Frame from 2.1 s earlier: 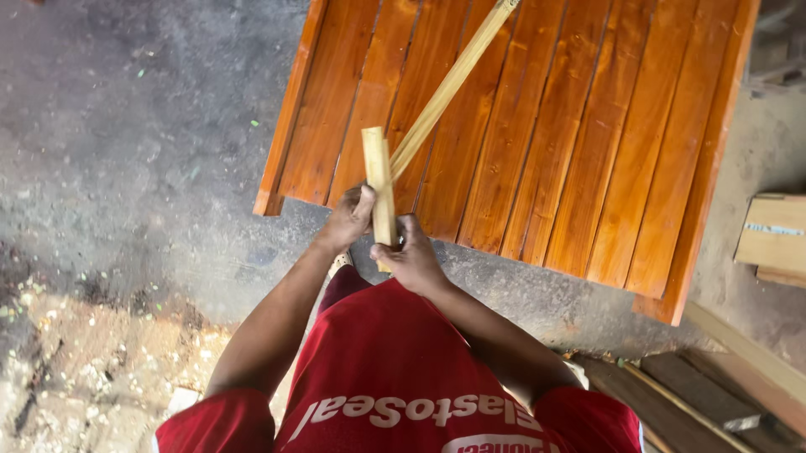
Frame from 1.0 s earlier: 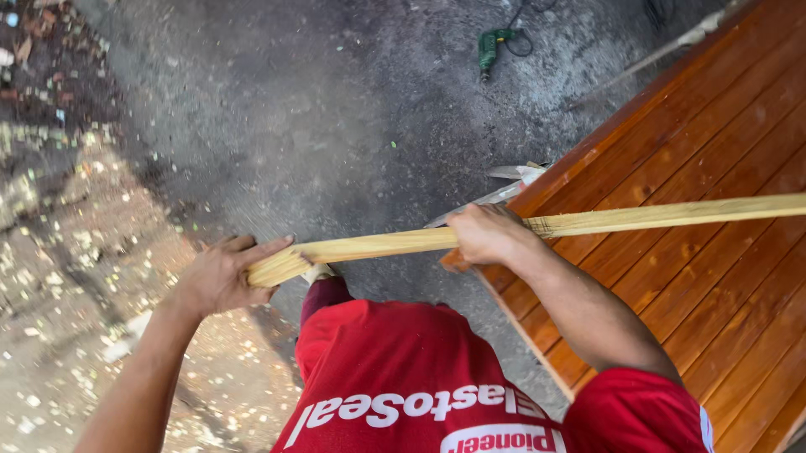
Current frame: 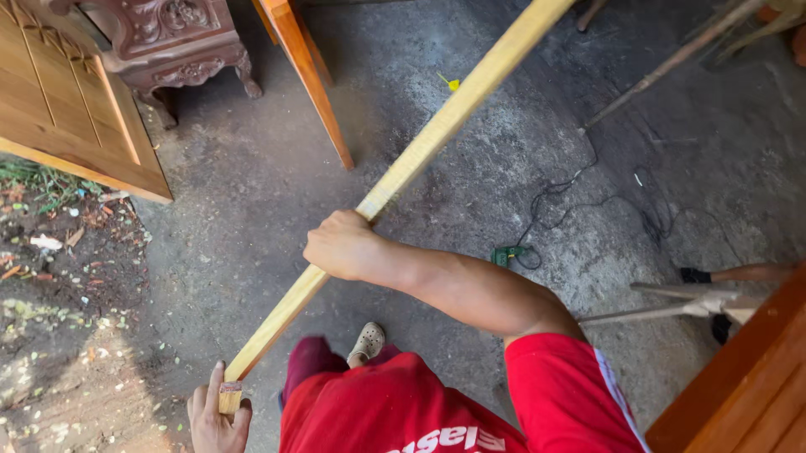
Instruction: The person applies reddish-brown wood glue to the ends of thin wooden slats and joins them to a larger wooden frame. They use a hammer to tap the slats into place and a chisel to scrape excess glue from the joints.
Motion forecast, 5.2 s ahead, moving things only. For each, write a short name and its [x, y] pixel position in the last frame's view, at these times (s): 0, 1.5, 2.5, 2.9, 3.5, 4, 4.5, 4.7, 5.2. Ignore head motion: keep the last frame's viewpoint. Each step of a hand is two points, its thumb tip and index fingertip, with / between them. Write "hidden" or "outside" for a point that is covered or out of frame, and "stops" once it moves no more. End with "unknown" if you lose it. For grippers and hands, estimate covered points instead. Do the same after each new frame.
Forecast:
short pale wooden slat: [229, 399] outside outside outside outside outside outside outside outside
long pale wooden slat: [393, 182] outside outside outside outside outside outside outside outside
left hand: [242, 408]/[218, 367] outside outside outside outside outside outside outside outside
right hand: [330, 257]/[332, 258] outside outside outside outside outside stops

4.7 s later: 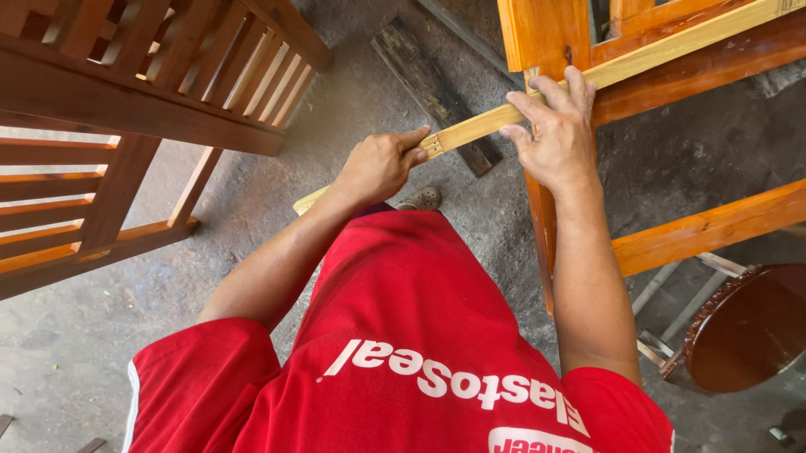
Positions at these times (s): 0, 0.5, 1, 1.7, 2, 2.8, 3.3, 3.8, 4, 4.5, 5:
short pale wooden slat: [368, 172] [369, 170] [366, 191] outside outside outside outside outside outside outside outside
long pale wooden slat: [630, 65] [659, 62] [758, 39] [689, 52] [684, 55] [699, 29] stops
left hand: [428, 149]/[430, 123] [434, 152]/[437, 130] [416, 168]/[416, 143] outside outside outside outside outside outside outside outside
right hand: [502, 132]/[510, 98] [497, 138]/[505, 102] [554, 123]/[557, 96] [598, 96]/[629, 57] [610, 93]/[646, 70] outside outside outside outside outside outside

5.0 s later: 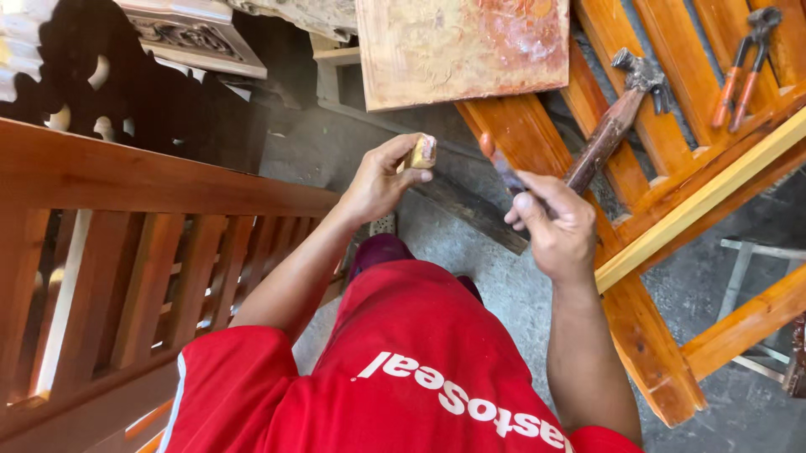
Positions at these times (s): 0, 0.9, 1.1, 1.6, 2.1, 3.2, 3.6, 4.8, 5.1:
short pale wooden slat: [419, 155] [425, 177] [428, 178] [431, 176] [423, 172] [494, 232] [497, 239] [509, 241] [508, 242]
thin metal glue-spreading blade: [509, 176] [479, 194] [486, 197] [481, 208] [471, 193] [575, 239] stops
left hand: [428, 176]/[429, 141] [429, 194]/[441, 165] [429, 193]/[443, 164] [441, 195]/[449, 165] [431, 187]/[444, 162] [502, 217]/[512, 206] [508, 223]/[512, 210] [530, 231]/[526, 219] [528, 230]/[524, 219]
right hand: [518, 197]/[516, 176] [497, 217]/[494, 197] [500, 217]/[500, 198] [495, 228]/[495, 210] [498, 224]/[498, 207] [597, 269]/[599, 252] [606, 274]/[608, 259] [599, 268]/[601, 253] [599, 270]/[601, 254]

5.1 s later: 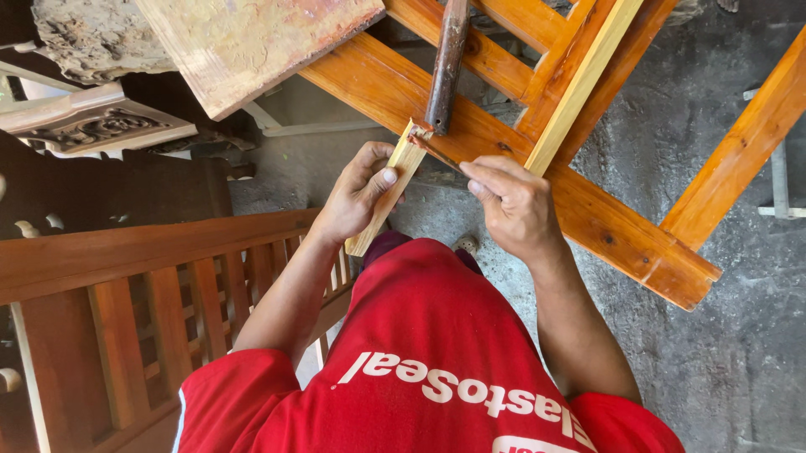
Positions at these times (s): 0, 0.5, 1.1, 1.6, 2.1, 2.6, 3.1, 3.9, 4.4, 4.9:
short pale wooden slat: [388, 189] [391, 197] [392, 203] [391, 204] [384, 199] [382, 182] [388, 179] [405, 180] [399, 186] [428, 185]
thin metal glue-spreading blade: [450, 162] [466, 167] [467, 165] [471, 175] [463, 164] [453, 164] [467, 173] [479, 176] [485, 172] [507, 173]
left hand: [395, 170]/[399, 160] [404, 177]/[408, 166] [404, 184]/[410, 173] [402, 181]/[411, 175] [387, 185]/[397, 169] [384, 167]/[385, 157] [396, 162]/[394, 159] [409, 163]/[406, 153] [410, 175]/[412, 167] [440, 181]/[443, 166]
right hand: [474, 179]/[468, 162] [484, 184]/[478, 167] [489, 184]/[483, 167] [496, 190]/[489, 172] [489, 191]/[479, 170] [473, 184]/[465, 170] [477, 194]/[469, 180] [495, 200]/[492, 184] [501, 197]/[498, 180] [527, 191]/[527, 177]

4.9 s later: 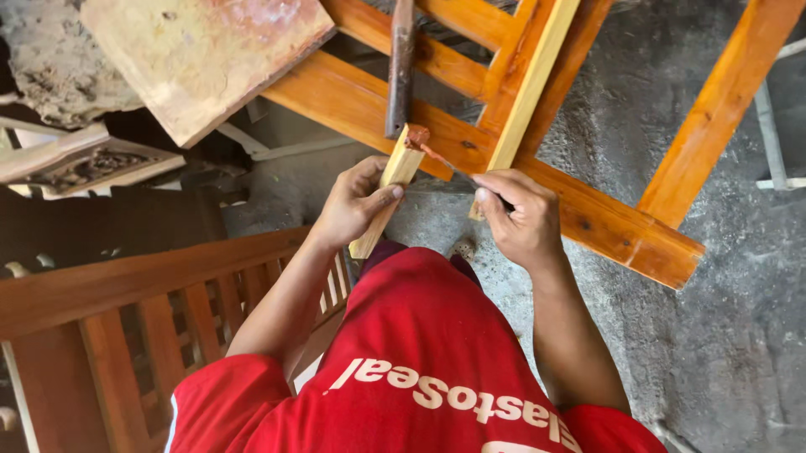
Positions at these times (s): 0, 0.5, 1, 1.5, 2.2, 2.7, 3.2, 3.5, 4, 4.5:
short pale wooden slat: [389, 193] [380, 193] [370, 208] [354, 204] [503, 154] [478, 151] [493, 151] [493, 151] [497, 148] [497, 146]
long pale wooden slat: [529, 91] [529, 91] [529, 91] [529, 91] [492, 193] [484, 194] [489, 198] stops
thin metal glue-spreading blade: [458, 172] [449, 178] [429, 169] [438, 165] [508, 245] [519, 236] [509, 233] [504, 232] [514, 232] [517, 227]
left hand: [400, 188]/[403, 172] [393, 191]/[394, 172] [367, 176]/[394, 174] [360, 183]/[373, 176] [488, 187]/[485, 154] [509, 153]/[513, 145] [513, 146]/[524, 135] [514, 146]/[524, 135] [521, 143]/[527, 136] [522, 144]/[529, 133]
right hand: [480, 188]/[477, 174] [464, 186]/[458, 173] [452, 185]/[449, 176] [462, 179]/[458, 172] [514, 258]/[518, 247] [530, 253]/[532, 239] [523, 252]/[523, 239] [520, 250]/[518, 238] [528, 245]/[526, 234] [533, 239]/[525, 235]

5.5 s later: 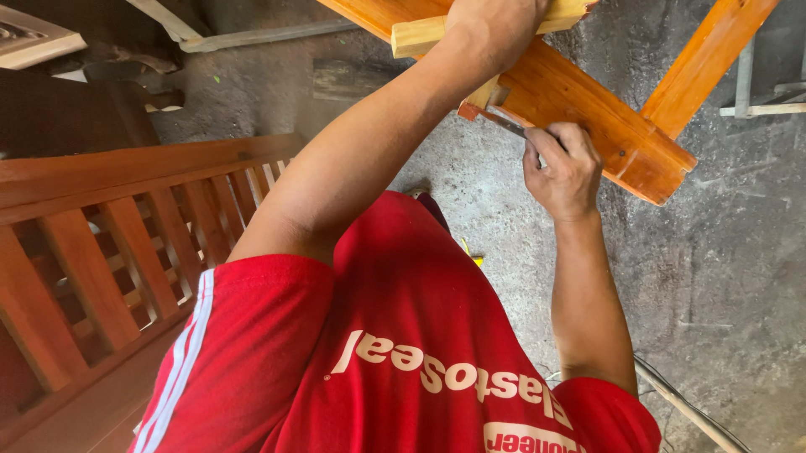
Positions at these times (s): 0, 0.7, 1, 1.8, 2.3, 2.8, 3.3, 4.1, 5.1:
short pale wooden slat: [491, 23] [491, 27] [495, 26] outside [153, 78] [136, 71] [131, 78] [414, 51] [481, 59]
long pale wooden slat: [480, 96] [481, 96] [481, 100] outside outside outside outside outside [514, 1]
thin metal glue-spreading blade: [511, 127] [497, 143] [500, 145] [477, 30] outside outside outside [498, 141] [492, 135]
left hand: [521, 17]/[528, 10] [516, 21]/[523, 13] [525, 15]/[532, 5] [269, 32]/outside [197, 100]/[155, 85] [166, 92]/[134, 72] [156, 97]/[129, 78] [425, 85]/[406, 51] [505, 76]/[506, 38]
right hand: [535, 144]/[530, 136] [508, 160]/[511, 144] [513, 167]/[518, 151] [496, 56]/[493, 48] outside outside outside [520, 157]/[516, 143] [523, 158]/[504, 140]

